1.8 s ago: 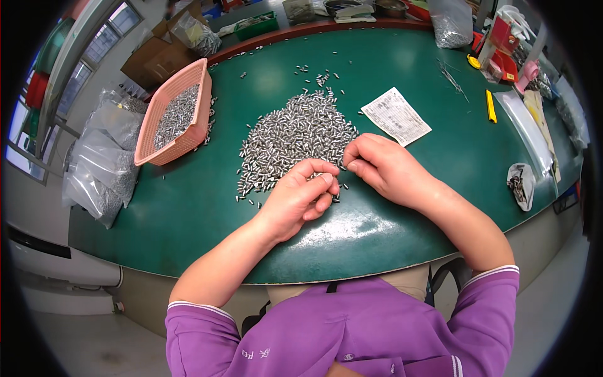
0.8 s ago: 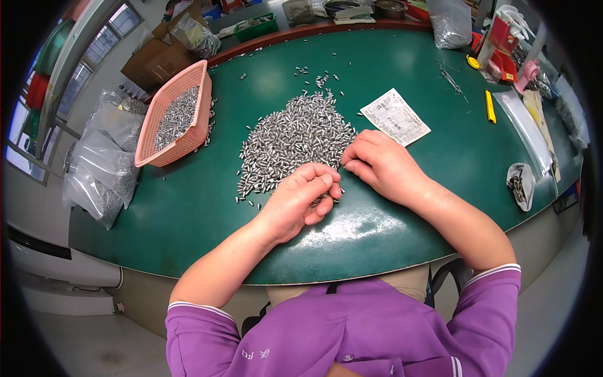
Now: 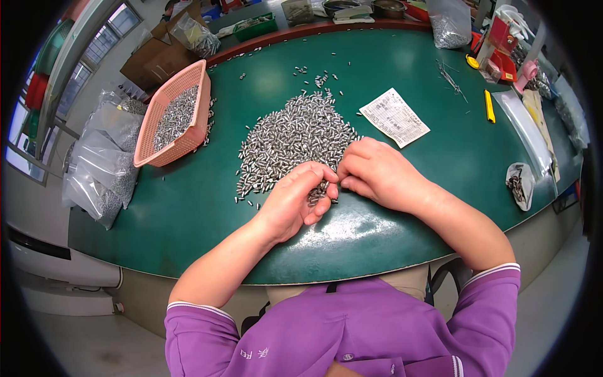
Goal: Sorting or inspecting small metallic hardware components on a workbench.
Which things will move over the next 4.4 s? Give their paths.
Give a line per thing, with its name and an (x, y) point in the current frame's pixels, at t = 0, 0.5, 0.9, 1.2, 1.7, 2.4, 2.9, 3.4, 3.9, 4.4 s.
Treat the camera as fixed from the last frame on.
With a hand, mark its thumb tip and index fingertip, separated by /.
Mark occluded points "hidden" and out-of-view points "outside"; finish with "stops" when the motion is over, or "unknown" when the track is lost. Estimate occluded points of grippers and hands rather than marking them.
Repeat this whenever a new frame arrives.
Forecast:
left hand: (323, 171)/(333, 176) (330, 177)/(336, 182) (327, 173)/(332, 178) (326, 177)/(331, 175) (333, 182)/(338, 180) (314, 168)/(329, 176) (311, 167)/(324, 172) (316, 170)/(328, 176) (318, 170)/(329, 178) (327, 176)/(331, 178)
right hand: (349, 185)/(347, 176) (348, 179)/(345, 170) (351, 184)/(352, 177) (350, 173)/(347, 164) (348, 178)/(334, 165) (358, 168)/(344, 155) (356, 172)/(350, 163) (357, 167)/(353, 158) (359, 165)/(357, 158) (352, 169)/(352, 161)

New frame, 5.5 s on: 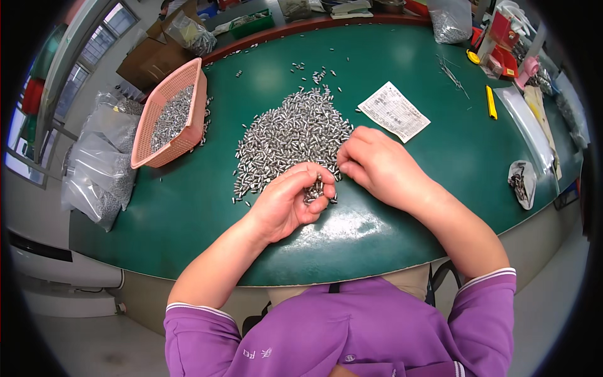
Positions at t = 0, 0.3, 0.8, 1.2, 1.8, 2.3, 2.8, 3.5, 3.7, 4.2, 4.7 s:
handful of small metal pins: (314, 191) (310, 181) (312, 191) (307, 180) (314, 191) (310, 184) (315, 193) stops
right hand: (348, 167)/(348, 160) (337, 178)/(334, 170) (356, 165)/(351, 158) (343, 168)/(342, 161) (358, 155)/(358, 146) (335, 175)/(334, 168) (357, 156)/(355, 147) (337, 165)/(331, 158) (355, 153)/(348, 145) (341, 168)/(344, 159) (352, 159)/(349, 151)

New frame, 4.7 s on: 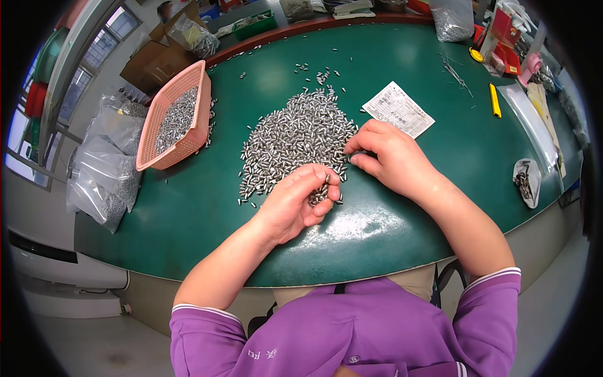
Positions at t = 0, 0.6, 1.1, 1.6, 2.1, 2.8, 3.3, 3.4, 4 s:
handful of small metal pins: (319, 193) (320, 199) (319, 192) (315, 182) (316, 187) (315, 194) (314, 183) (314, 183) (315, 197)
right hand: (357, 159)/(354, 151) (345, 175)/(346, 163) (362, 156)/(360, 148) (338, 172)/(337, 167) (355, 167)/(351, 159) (355, 172)/(352, 166) (342, 175)/(338, 168) (345, 171)/(340, 165) (344, 167)/(342, 163)

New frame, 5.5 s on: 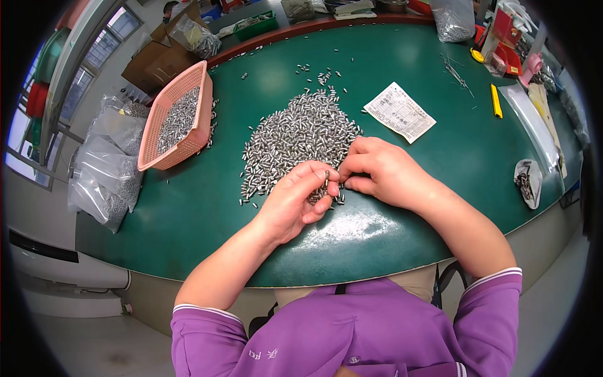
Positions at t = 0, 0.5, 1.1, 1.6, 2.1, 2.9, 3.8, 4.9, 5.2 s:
right hand: (353, 182)/(347, 173) (348, 180)/(347, 172) (348, 168)/(344, 159) (354, 176)/(350, 166) (340, 172)/(338, 166) (354, 176)/(350, 169) (337, 174)/(336, 172) (341, 170)/(338, 164) (358, 162)/(355, 154)

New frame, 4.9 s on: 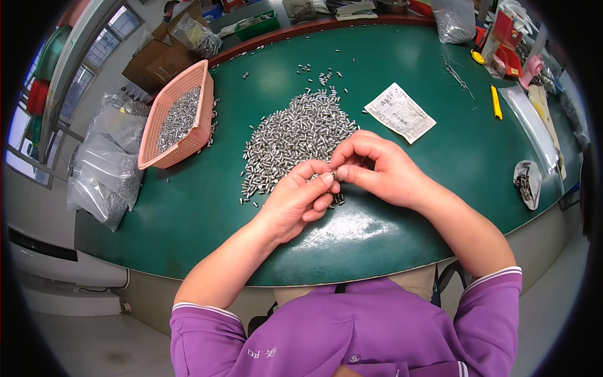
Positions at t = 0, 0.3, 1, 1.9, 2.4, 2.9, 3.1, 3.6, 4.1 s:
handful of small metal pins: (315, 182) (318, 189) (318, 196) (318, 191) (319, 193) (315, 188) (315, 187) (194, 109) hidden
left hand: (328, 174)/(333, 171) (319, 166)/(332, 172) (328, 173)/(333, 175) (320, 170)/(331, 175) (324, 171)/(330, 172) (318, 165)/(328, 170) (316, 163)/(327, 168) (181, 98)/(190, 93) (183, 84)/(189, 83)
right hand: (342, 169)/(339, 164) (359, 162)/(356, 154) (348, 169)/(345, 161) (356, 171)/(353, 163) (356, 167)/(355, 161) (359, 164)/(357, 154) (356, 168)/(355, 162) (353, 164)/(354, 156) (348, 169)/(349, 162)

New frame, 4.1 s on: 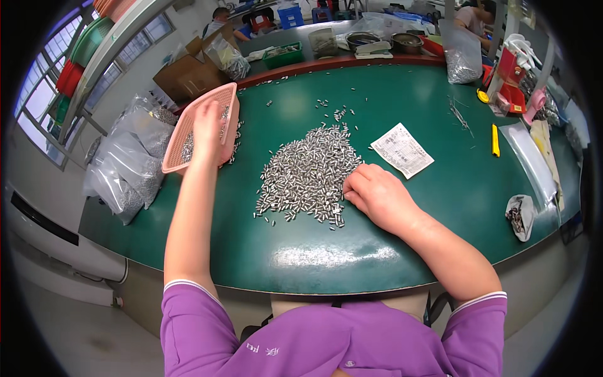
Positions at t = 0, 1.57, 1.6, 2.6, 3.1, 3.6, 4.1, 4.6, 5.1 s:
small metal pin: hidden hidden hidden hidden hidden hidden (342, 193) (337, 205) (327, 202)
left hand: (211, 104)/(216, 103) (324, 191)/(333, 190) (324, 193)/(333, 191) (324, 193)/(336, 199) (335, 205)/(336, 204) (325, 195)/(336, 202) (328, 198)/(335, 201) (335, 204)/(337, 207) (323, 194)/(336, 204)
right hand: (349, 198)/(350, 191) (355, 195)/(354, 189) (354, 195)/(354, 189) (362, 194)/(358, 187) (347, 203)/(347, 194) (357, 189)/(353, 180) (350, 193)/(351, 187) (341, 206)/(338, 198) (355, 194)/(351, 189)

